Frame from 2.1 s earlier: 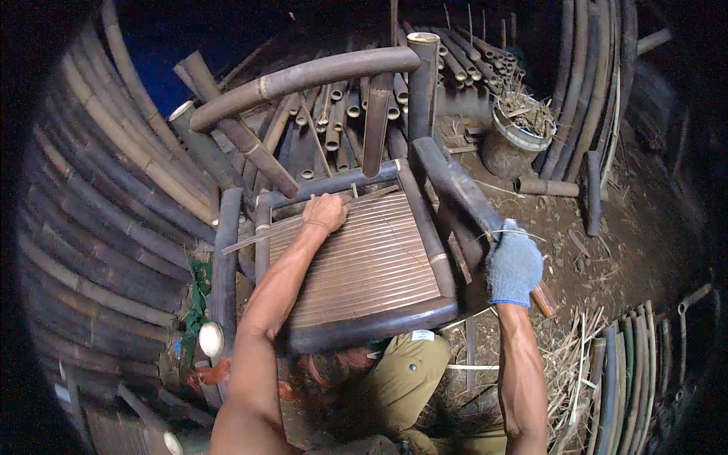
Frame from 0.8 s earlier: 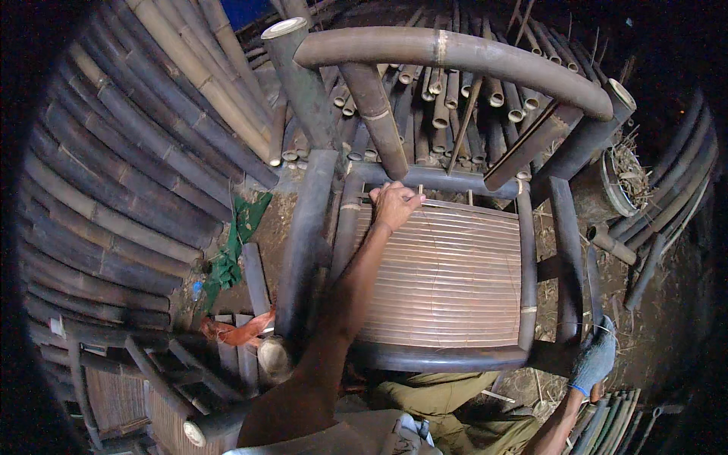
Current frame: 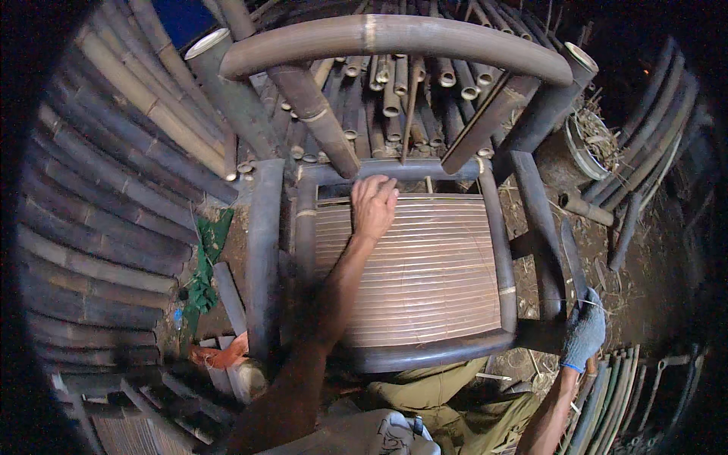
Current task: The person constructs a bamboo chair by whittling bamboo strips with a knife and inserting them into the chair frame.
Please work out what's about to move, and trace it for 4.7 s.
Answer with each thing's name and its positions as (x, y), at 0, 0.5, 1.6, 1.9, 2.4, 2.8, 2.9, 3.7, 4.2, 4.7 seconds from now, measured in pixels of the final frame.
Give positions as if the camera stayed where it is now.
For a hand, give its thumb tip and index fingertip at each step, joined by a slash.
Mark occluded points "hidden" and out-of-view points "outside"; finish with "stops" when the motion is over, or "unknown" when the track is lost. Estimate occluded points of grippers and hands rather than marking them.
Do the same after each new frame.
large knife with wooden handle: (578, 284) (575, 284) (592, 427) (560, 429) (550, 412) (619, 407) (624, 411) (583, 445) (623, 439) (573, 454)
thin flat bamboo strip: (398, 197) (403, 198) (435, 212) (435, 212) hidden hidden hidden hidden hidden hidden
thin bamboo strip with pale underside: (491, 377) (491, 377) (491, 377) (495, 378) (498, 359) (561, 417) (567, 422) (593, 419) (550, 440) (592, 431)
left hand: (398, 193)/(395, 183) (417, 196)/(412, 199) (473, 290)/(467, 262) (491, 379)/(490, 375) (482, 372)/(484, 366) (540, 443)/(539, 438) (533, 451)/(533, 446) outside/(539, 453) outside outside
right hand: (582, 304)/(592, 289) (579, 306)/(588, 290) (580, 427)/(577, 427) (548, 441)/(552, 440) (537, 419)/(534, 419) (614, 401)/(606, 401) (622, 406)/(615, 404) outside/(577, 454) (614, 449)/(610, 449) outside

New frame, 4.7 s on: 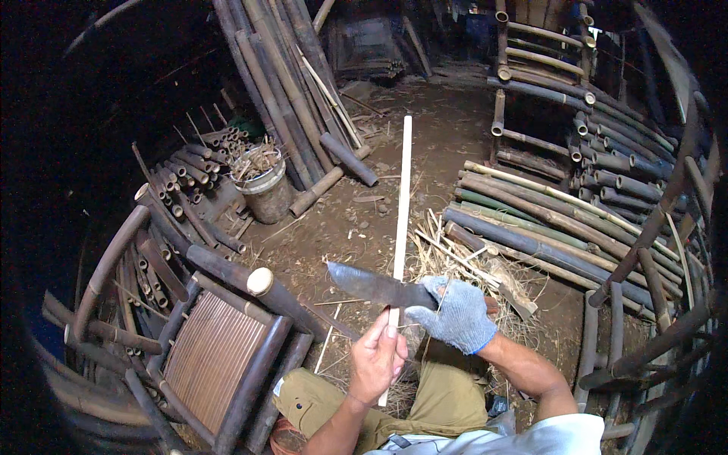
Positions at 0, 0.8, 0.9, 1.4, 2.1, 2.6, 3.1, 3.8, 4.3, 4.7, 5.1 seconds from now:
large knife with wooden handle: (400, 292) (478, 182) (437, 207) (389, 278) (432, 206) (382, 305) (444, 216) (409, 236) (368, 317) (392, 276) (386, 263)
thin bamboo strip with pale underside: (399, 259) (393, 325) (360, 309) (379, 274) (363, 300) (364, 282) (390, 333) (377, 337) (348, 288) (363, 308) (348, 320)
left hand: (392, 328)/(396, 308) (363, 417)/(370, 401) (356, 389)/(362, 376) (380, 333)/(387, 323) (366, 388)/(370, 377) (367, 341)/(367, 329) (362, 416)/(363, 404) (354, 357)/(369, 341) (353, 341)/(359, 340) (361, 384)/(357, 365) (350, 374)/(356, 359)
right hand: (405, 315)/(428, 298) (479, 206)/(479, 212) (453, 235)/(457, 236) (401, 301)/(419, 292) (443, 229)/(451, 232) (394, 317)/(414, 305) (451, 235)/(463, 237) (389, 250)/(396, 262) (381, 330)/(401, 313) (402, 285)/(420, 276) (410, 284)/(420, 277)

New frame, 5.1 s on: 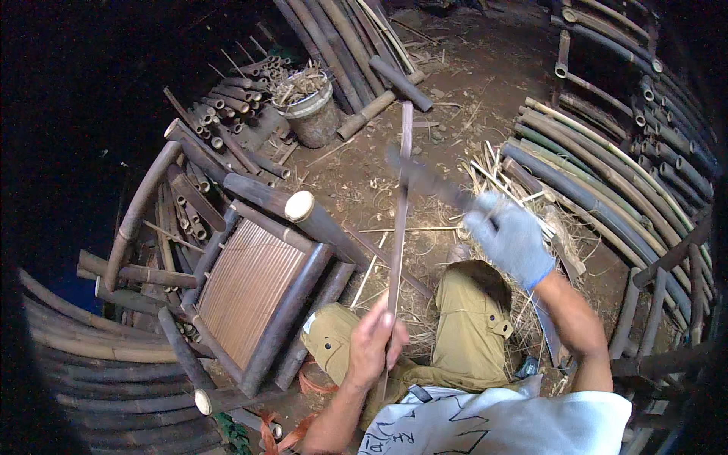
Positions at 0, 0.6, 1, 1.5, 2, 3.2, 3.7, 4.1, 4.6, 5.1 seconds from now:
large knife with wooden handle: (446, 191) (455, 192) (517, 113) (423, 249) (514, 142) (502, 163) (485, 241) hidden hidden hidden
thin bamboo strip with pale underside: (397, 253) (426, 250) (403, 279) (411, 236) (406, 307) (267, 219) (288, 237) (264, 193) (196, 278) (211, 267)
left hand: (392, 315)/(401, 298) (411, 320)/(411, 291) (382, 348)/(392, 327) (390, 292)/(409, 268) (364, 370)/(387, 352) (297, 245)/(302, 236) (277, 227)/(276, 225) (271, 192)/(271, 190) (198, 265)/(197, 274) (216, 253)/(217, 257)
right hand: (471, 218)/(482, 212) (460, 219)/(477, 210) (518, 150)/(525, 156) (435, 270)/(456, 243) (515, 173)/(527, 175) (504, 187)/(516, 191) (484, 255)/(493, 250) (385, 280)/(385, 279) (294, 191)/(302, 179) (308, 189)/(321, 182)

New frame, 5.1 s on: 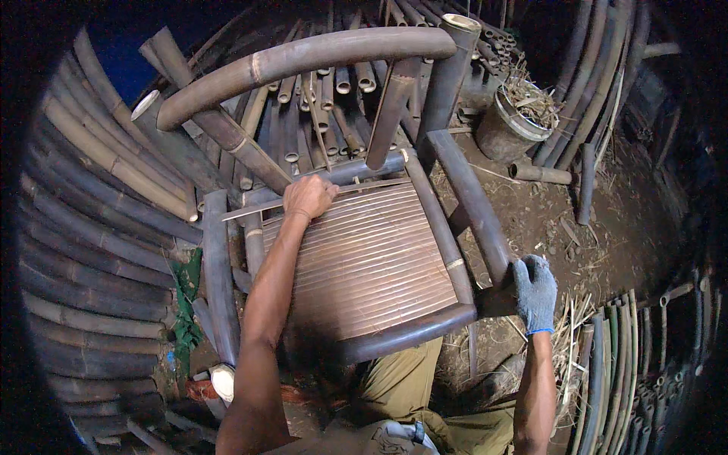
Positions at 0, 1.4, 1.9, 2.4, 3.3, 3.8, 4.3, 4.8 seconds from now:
thin bamboo strip with pale underside: (316, 195) (317, 192) (318, 187) (330, 190) (341, 195) (314, 175) (318, 188) (313, 187)
left hand: (340, 187)/(333, 189) (373, 221)/(383, 211) (339, 178)/(351, 185) (363, 196)/(363, 189) (372, 195)/(371, 198) (354, 184)/(353, 184) (355, 196)/(355, 202) (360, 197)/(359, 205)
right hand: (521, 263)/(527, 261) (372, 227)/(386, 239) (360, 201)/(359, 184) (415, 191)/(417, 194) (370, 196)/(376, 200) (366, 185)/(357, 186) (398, 219)/(414, 215) (378, 202)/(392, 203)

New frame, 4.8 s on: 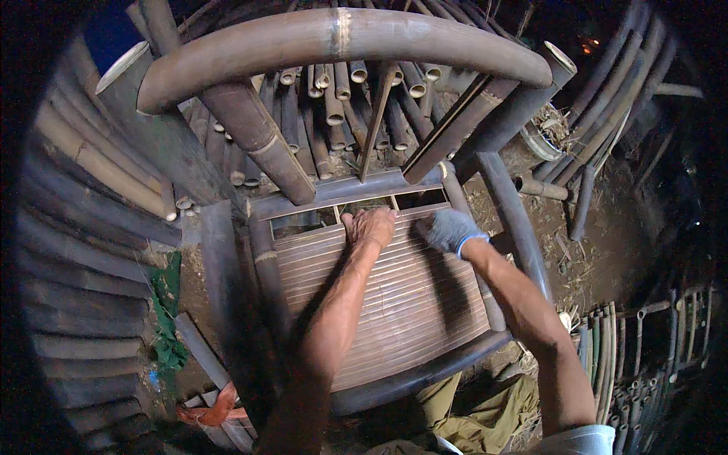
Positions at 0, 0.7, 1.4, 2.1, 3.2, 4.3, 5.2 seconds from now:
left hand: (393, 212)/(387, 219) (375, 249)/(392, 228) (340, 252)/(322, 230) (333, 223)/(331, 221) (340, 223)/(340, 225) (337, 226)/(332, 229) (357, 212)/(347, 204)
right hand: (419, 223)/(430, 223) (468, 298)/(475, 296) (396, 318)/(391, 332) (339, 224)/(346, 222) (363, 235)/(364, 238) (381, 203)/(386, 207) (378, 257)/(386, 264)

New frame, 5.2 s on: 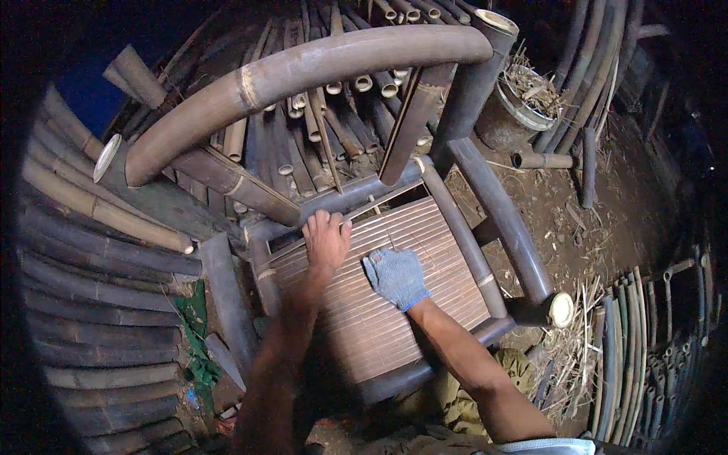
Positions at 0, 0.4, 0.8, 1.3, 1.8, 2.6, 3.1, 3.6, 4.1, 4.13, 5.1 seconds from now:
left hand: (346, 221)/(337, 215) (353, 224)/(347, 221) (353, 220)/(345, 214) (330, 222)/(322, 233) (330, 243)/(310, 224) (296, 230)/(298, 216) (321, 229)/(320, 233) (325, 228)/(323, 233) (317, 221)/(316, 226) (317, 220)/(316, 226) (331, 229)/(334, 234)
right hand: (368, 261)/(378, 266) (368, 261)/(380, 267) (369, 259)/(381, 263) (373, 256)/(386, 259) (372, 255)/(383, 255) (312, 241)/(310, 234) (342, 210)/(349, 211) (328, 223)/(333, 232) (323, 222)/(318, 215) (323, 224)/(318, 218) (341, 204)/(347, 207)

